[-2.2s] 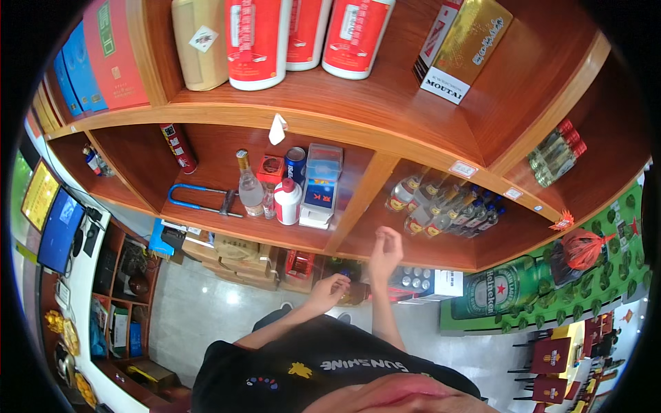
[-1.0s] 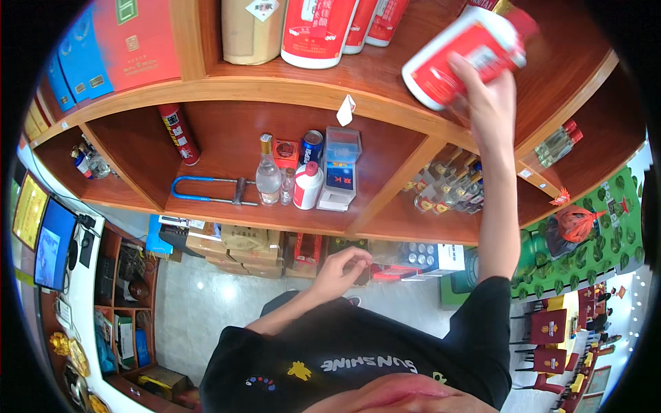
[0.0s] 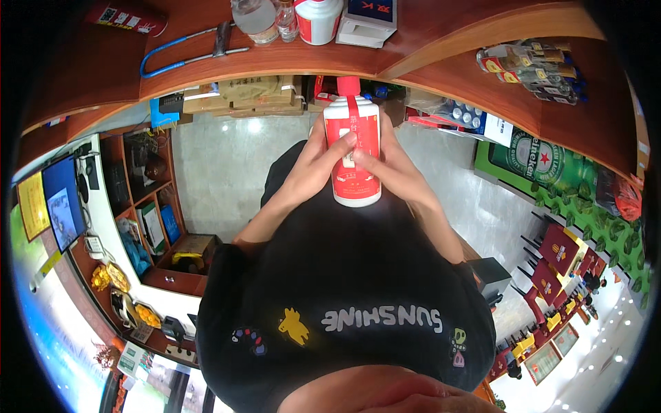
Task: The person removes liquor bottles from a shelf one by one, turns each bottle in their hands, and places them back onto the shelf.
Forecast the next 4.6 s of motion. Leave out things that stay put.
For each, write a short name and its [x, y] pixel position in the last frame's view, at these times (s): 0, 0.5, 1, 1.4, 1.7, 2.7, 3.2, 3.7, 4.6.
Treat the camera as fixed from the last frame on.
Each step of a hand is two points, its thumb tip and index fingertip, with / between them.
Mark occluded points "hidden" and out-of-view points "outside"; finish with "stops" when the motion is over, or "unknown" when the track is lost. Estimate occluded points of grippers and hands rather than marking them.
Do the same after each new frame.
white liquor bottle with red label: [353, 148] [350, 137] [328, 139] [346, 129] [349, 125] [643, 228] hidden hidden hidden
left hand: [349, 133]/[346, 109] [325, 113]/[336, 98] [288, 102]/[353, 105] [333, 126]/[353, 122] [344, 133]/[357, 122] unknown
right hand: [349, 152]/[363, 104] [346, 135]/[355, 94] [376, 110]/[364, 74] [359, 93]/[358, 81] [360, 116]/[378, 76] unknown

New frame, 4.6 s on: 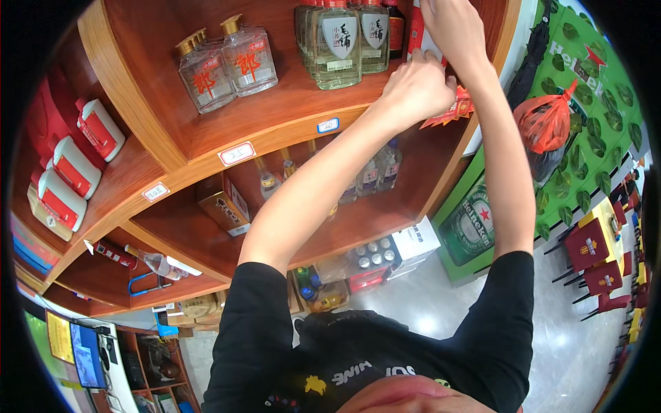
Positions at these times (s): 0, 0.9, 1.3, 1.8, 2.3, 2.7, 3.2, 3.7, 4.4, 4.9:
small dark bottle with red cap: [396, 31] [407, 14] [395, 136] [365, 280] [336, 265] [317, 270] [267, 249] [246, 239] [231, 234] [231, 234]
tall clear bottle with gold cap: [303, 199] [303, 199] [303, 199] [303, 199] [303, 199] [303, 199] [303, 199] [303, 199] [316, 206] [304, 205]
left hand: [452, 79]/[431, 66] [441, 57]/[427, 30] [491, 69]/outside [358, 280]/[378, 280] [336, 278]/[335, 261] [323, 276]/[331, 269] [274, 255]/[264, 251] [262, 255]/[242, 247] [276, 255]/[270, 240] [290, 253]/[283, 235]

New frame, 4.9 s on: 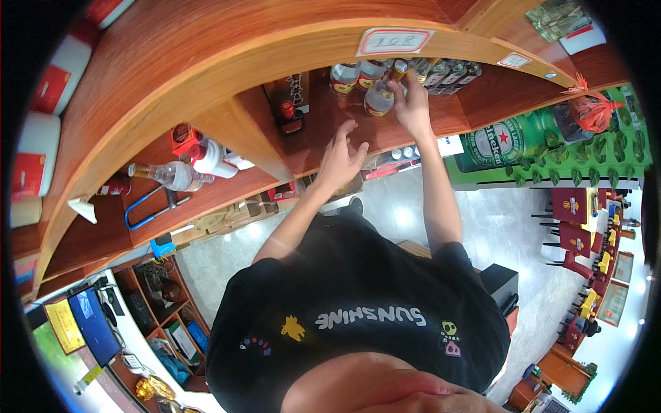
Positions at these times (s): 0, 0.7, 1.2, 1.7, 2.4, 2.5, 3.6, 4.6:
tall clear bottle with gold cap: [383, 93] [353, 170] [372, 181] [410, 187] [383, 202] [378, 204] [137, 225] [139, 178]
left hand: [363, 145]/[352, 123] [365, 207]/[353, 177] [369, 201]/[370, 177] [383, 190]/[423, 192] [379, 226]/[378, 206] [374, 229]/[374, 207] [171, 230]/[146, 227] [146, 167]/[139, 163]
right hand: [392, 81]/[399, 72] [361, 101]/[351, 104] [377, 127]/[369, 137] [417, 149]/[401, 150] [389, 178]/[369, 176] [386, 184]/[363, 180] [141, 241]/[132, 212] [135, 172]/[136, 161]

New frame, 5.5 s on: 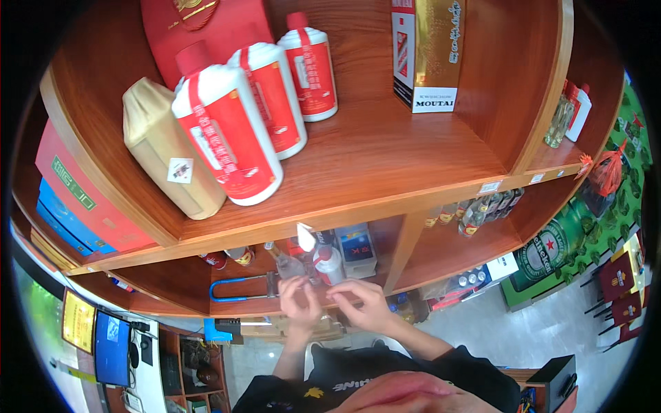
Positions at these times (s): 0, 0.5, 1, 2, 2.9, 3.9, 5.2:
flat clear bottle with red cap: hidden [564, 121] [564, 121] [569, 225] [475, 265] [446, 261] [411, 238]
left hand: [307, 284]/[301, 278] [368, 276]/[366, 267] [455, 274]/[466, 270] [567, 255]/[562, 213] [470, 258]/[466, 245] [450, 258]/[437, 253] [409, 254]/[399, 251]
right hand: [336, 299]/[332, 293] [432, 278]/[431, 274] [574, 181]/[575, 172] [544, 265]/[560, 214] [480, 271]/[458, 279] [453, 287]/[454, 268] [404, 249]/[411, 231]

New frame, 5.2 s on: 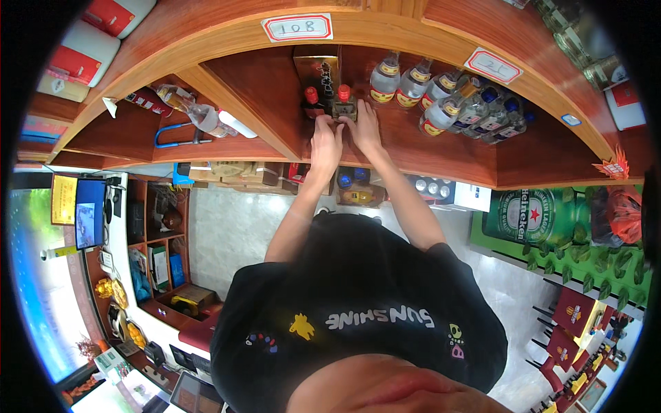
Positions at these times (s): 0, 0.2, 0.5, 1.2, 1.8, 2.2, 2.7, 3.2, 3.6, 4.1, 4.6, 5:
tall clear bottle with gold cap: [442, 113] [442, 113] [442, 113] [441, 115] [411, 183] [401, 187] [380, 189] [353, 198] [281, 208] [211, 177] [156, 163] [142, 126]
left hand: [341, 125]/[329, 118] [336, 124]/[326, 117] [345, 130]/[337, 122] [402, 146]/[399, 136] [406, 212]/[406, 186] [388, 209]/[397, 189] [347, 180]/[398, 204] [342, 228]/[362, 199] [277, 249]/[316, 206] [256, 201]/[220, 178] [186, 178]/[186, 158] [182, 137]/[179, 114]
right hand: [344, 118]/[358, 101] [337, 115]/[353, 101] [347, 120]/[361, 106] [450, 92]/[457, 92] [444, 113]/[428, 118] [424, 130]/[413, 141] [405, 134]/[388, 145] [364, 172]/[354, 158] [277, 230]/[269, 195] [211, 189]/[219, 162] [145, 144]/[148, 121] [143, 101]/[149, 85]

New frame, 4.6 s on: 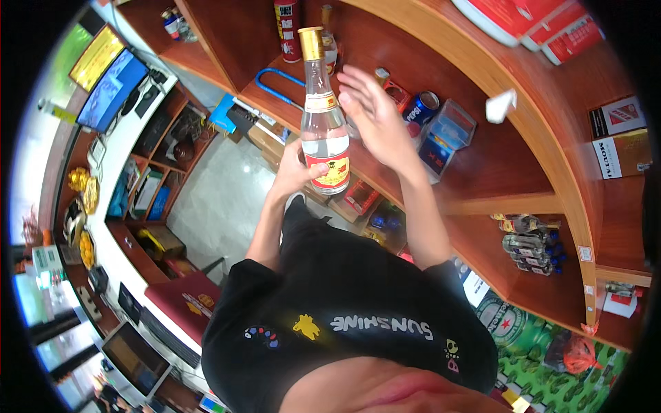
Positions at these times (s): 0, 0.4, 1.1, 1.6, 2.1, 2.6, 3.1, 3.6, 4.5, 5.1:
tall clear bottle with gold cap: [324, 129] [312, 60] [343, 57] [345, 59] [367, 60] hidden hidden hidden hidden hidden
flat clear bottle with red cap: hidden hidden hidden hidden hidden [627, 289] [627, 289] [627, 289] [625, 273] [621, 316]
left hand: [329, 166]/[325, 138] [333, 111]/[336, 82] [352, 92]/[341, 70] [352, 92]/[339, 72] [329, 98]/[324, 85] [396, 252]/[398, 249] [435, 277]/[437, 274] [556, 324]/[566, 329] [616, 264]/[628, 244] [610, 306]/[623, 302]
right hand: [337, 99]/[343, 73] [339, 40]/[351, 30] [356, 50]/[372, 43] [360, 43]/[374, 38] [349, 106]/[350, 87] [492, 284]/[494, 274] [606, 290]/[609, 283] [618, 281]/[622, 284] [613, 283]/[622, 270] [614, 308]/[623, 298]

